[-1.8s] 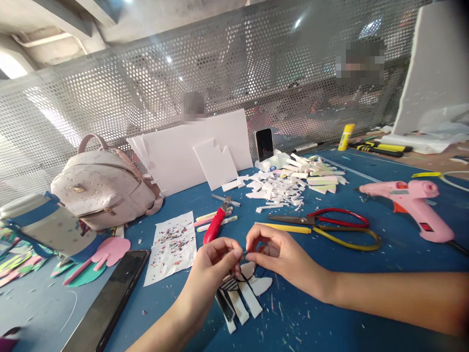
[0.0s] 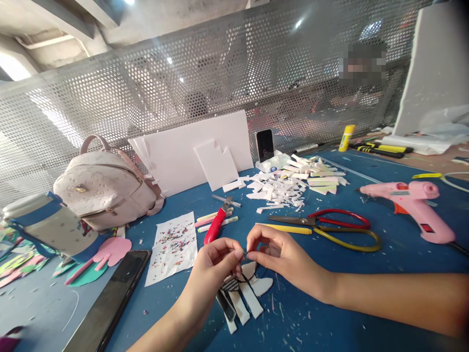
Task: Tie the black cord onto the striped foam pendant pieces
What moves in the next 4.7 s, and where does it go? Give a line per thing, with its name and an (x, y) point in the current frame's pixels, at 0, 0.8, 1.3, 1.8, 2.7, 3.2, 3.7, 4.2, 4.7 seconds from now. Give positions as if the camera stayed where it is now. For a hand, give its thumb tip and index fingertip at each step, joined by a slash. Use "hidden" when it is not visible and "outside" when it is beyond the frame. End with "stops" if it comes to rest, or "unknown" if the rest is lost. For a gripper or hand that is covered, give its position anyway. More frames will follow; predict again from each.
right hand: (247, 254)/(251, 253) (246, 254)/(251, 251) (247, 252)/(252, 248) (258, 232)/(251, 251) (262, 231)/(250, 254) (260, 231)/(247, 249) (258, 235)/(247, 248) (250, 245)/(262, 248) (247, 243)/(252, 246)

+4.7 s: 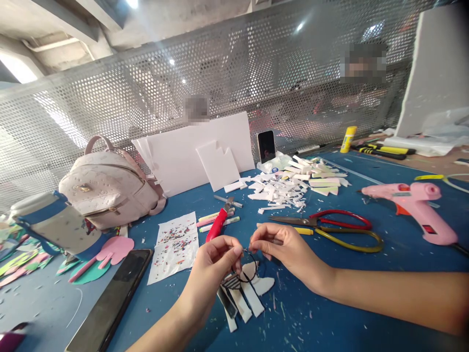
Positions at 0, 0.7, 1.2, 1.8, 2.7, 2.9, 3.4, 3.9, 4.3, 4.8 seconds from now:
right hand: (249, 242)/(254, 246) (248, 252)/(255, 247) (249, 250)/(256, 255) (260, 231)/(277, 263) outside/(302, 337) (254, 246)/(255, 233) (253, 258)/(253, 253) (256, 249)/(255, 250) (260, 258)/(254, 248) (257, 256)/(254, 248)

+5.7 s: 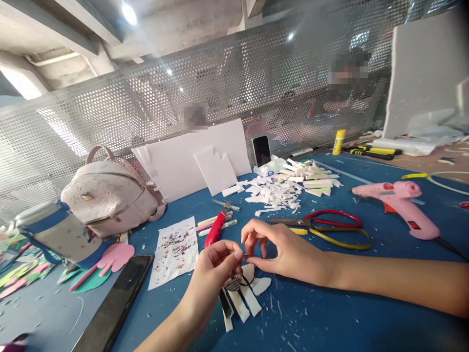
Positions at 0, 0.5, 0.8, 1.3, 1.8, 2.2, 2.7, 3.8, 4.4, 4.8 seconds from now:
right hand: (251, 262)/(244, 245) (251, 254)/(250, 252) (252, 253)/(250, 253) (251, 252)/(249, 252) (251, 252)/(249, 252) (252, 252)/(249, 252) (252, 253)/(249, 251) (251, 262)/(248, 253) (251, 258)/(248, 252) (250, 254)/(246, 249)

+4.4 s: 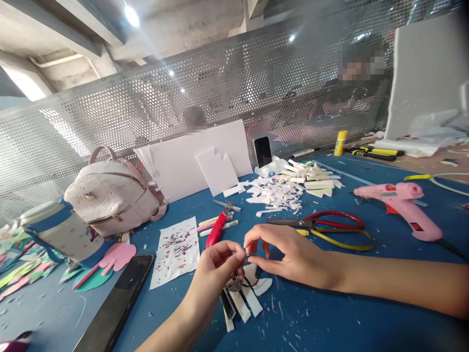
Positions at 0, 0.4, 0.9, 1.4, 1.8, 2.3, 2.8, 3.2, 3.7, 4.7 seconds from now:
right hand: (253, 259)/(249, 253) (251, 255)/(248, 249) (252, 248)/(248, 247) (251, 246)/(249, 248) (252, 246)/(249, 248) (250, 246)/(249, 251) (250, 247)/(248, 251) (250, 248)/(249, 249) (250, 244)/(248, 244) (247, 249)/(248, 251)

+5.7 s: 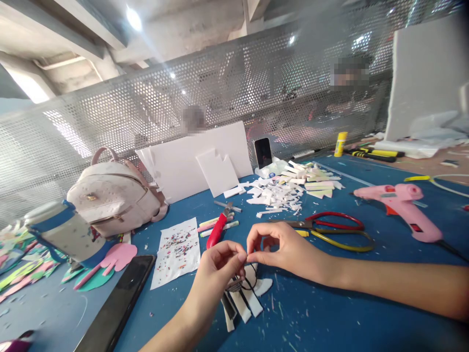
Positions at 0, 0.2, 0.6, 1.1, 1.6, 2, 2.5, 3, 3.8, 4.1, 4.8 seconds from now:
right hand: (246, 257)/(252, 256) (247, 255)/(250, 255) (250, 254)/(248, 253) (249, 250)/(247, 255) (246, 251)/(246, 255) (248, 252)/(247, 252) (247, 253)/(250, 254) (246, 245)/(246, 253) (249, 253)/(246, 257) (249, 251)/(245, 255) (245, 240)/(249, 243)

